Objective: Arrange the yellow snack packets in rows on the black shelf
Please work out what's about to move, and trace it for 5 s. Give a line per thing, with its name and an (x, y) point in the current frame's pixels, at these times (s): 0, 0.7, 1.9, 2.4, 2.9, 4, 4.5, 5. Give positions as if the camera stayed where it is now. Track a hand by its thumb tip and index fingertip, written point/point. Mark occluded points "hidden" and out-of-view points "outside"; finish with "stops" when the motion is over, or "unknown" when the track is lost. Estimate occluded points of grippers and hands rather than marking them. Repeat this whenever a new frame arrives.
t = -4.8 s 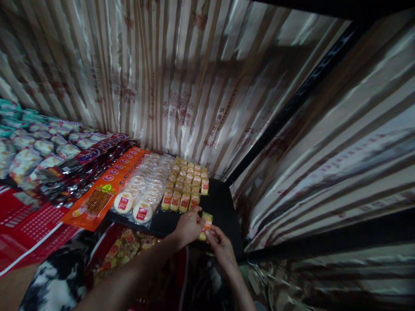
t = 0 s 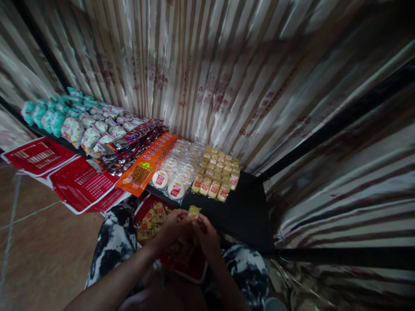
yellow snack packet: (193, 213) (197, 191) stops
yellow snack packet: hidden hidden hidden hidden hidden (203, 213) (207, 199) (204, 195)
left hand: (190, 219)/(191, 217) (192, 208)/(197, 198) unknown
right hand: (194, 222)/(193, 214) (200, 193)/(201, 190) (187, 239)/(184, 228) (190, 239)/(185, 231) (188, 234)/(186, 228) (204, 221)/(205, 213) (209, 201)/(211, 198) (207, 198)/(208, 199)

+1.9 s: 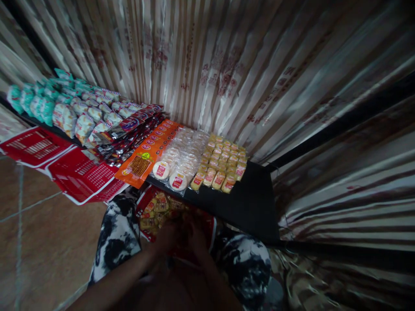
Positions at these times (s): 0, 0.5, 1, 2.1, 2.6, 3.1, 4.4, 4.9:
yellow snack packet: hidden hidden hidden (207, 204) (211, 190) (208, 186) stops
right hand: (190, 229)/(187, 217) (192, 228)/(188, 220) (191, 224)/(189, 217) (208, 213)/(209, 205) (213, 193)/(215, 189) (211, 190)/(212, 190) (185, 215)/(183, 215) (196, 227)/(193, 220)

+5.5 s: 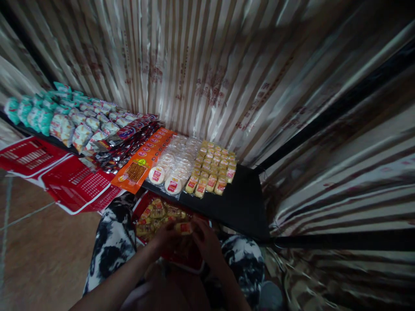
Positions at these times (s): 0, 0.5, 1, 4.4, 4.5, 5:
yellow snack packet: (184, 228) (200, 215) (213, 195) (209, 190) stops
yellow snack packet: hidden hidden hidden (171, 223) (173, 226) (211, 212)
left hand: (182, 233)/(182, 224) (199, 225)/(196, 216) (206, 218)/(210, 200) (165, 227)/(172, 221) (169, 233)/(175, 227) (201, 223)/(209, 220)
right hand: (196, 234)/(191, 221) (204, 221)/(206, 216) (216, 199)/(217, 194) (179, 220)/(179, 215) (182, 224)/(182, 218) (213, 218)/(214, 207)

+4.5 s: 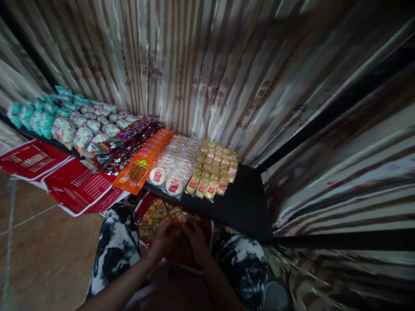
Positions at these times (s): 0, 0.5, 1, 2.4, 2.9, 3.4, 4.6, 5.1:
yellow snack packet: (175, 227) (213, 212) (225, 194) (221, 194) stops
yellow snack packet: hidden hidden hidden hidden hidden (178, 218) (211, 210) (234, 203)
left hand: (171, 234)/(177, 228) (204, 224)/(211, 220) (217, 217)/(225, 203) (176, 229)/(178, 227) (153, 231)/(152, 227) (173, 229)/(176, 216) (214, 217)/(212, 213) (221, 212)/(223, 204)
right hand: (184, 225)/(184, 219) (215, 218)/(216, 208) (228, 198)/(230, 194) (186, 231)/(182, 227) (165, 237)/(161, 235) (185, 222)/(183, 215) (221, 211)/(219, 204) (237, 206)/(235, 199)

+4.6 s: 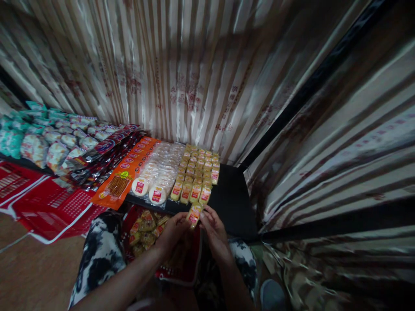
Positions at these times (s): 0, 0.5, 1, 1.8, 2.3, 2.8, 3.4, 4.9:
yellow snack packet: (194, 215) (216, 204) (218, 185) stops
left hand: (194, 222)/(195, 218) (202, 216)/(205, 207) (228, 199)/(219, 190) (217, 222)/(221, 213) unknown
right hand: (202, 214)/(201, 207) (217, 207)/(217, 200) (219, 187)/(221, 182) (222, 192)/(225, 188) (168, 234)/(165, 228) (165, 218)/(164, 218) (173, 230)/(174, 224) (228, 218)/(224, 217)

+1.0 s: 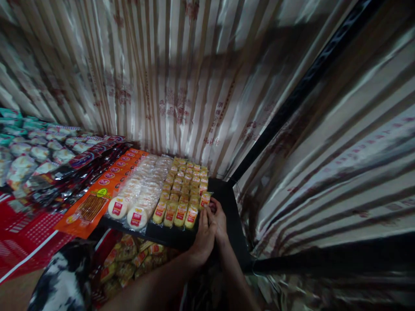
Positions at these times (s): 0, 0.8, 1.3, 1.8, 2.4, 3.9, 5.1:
yellow snack packet: hidden hidden hidden hidden hidden (208, 238) (201, 211)
left hand: (214, 221)/(205, 209) (202, 250)/(207, 238) unknown
right hand: (206, 205)/(209, 200) (208, 212)/(212, 207) (147, 265)/(144, 256) (146, 241)/(146, 242) (153, 259)/(155, 251) (213, 247)/(210, 244) (205, 215)/(205, 216)

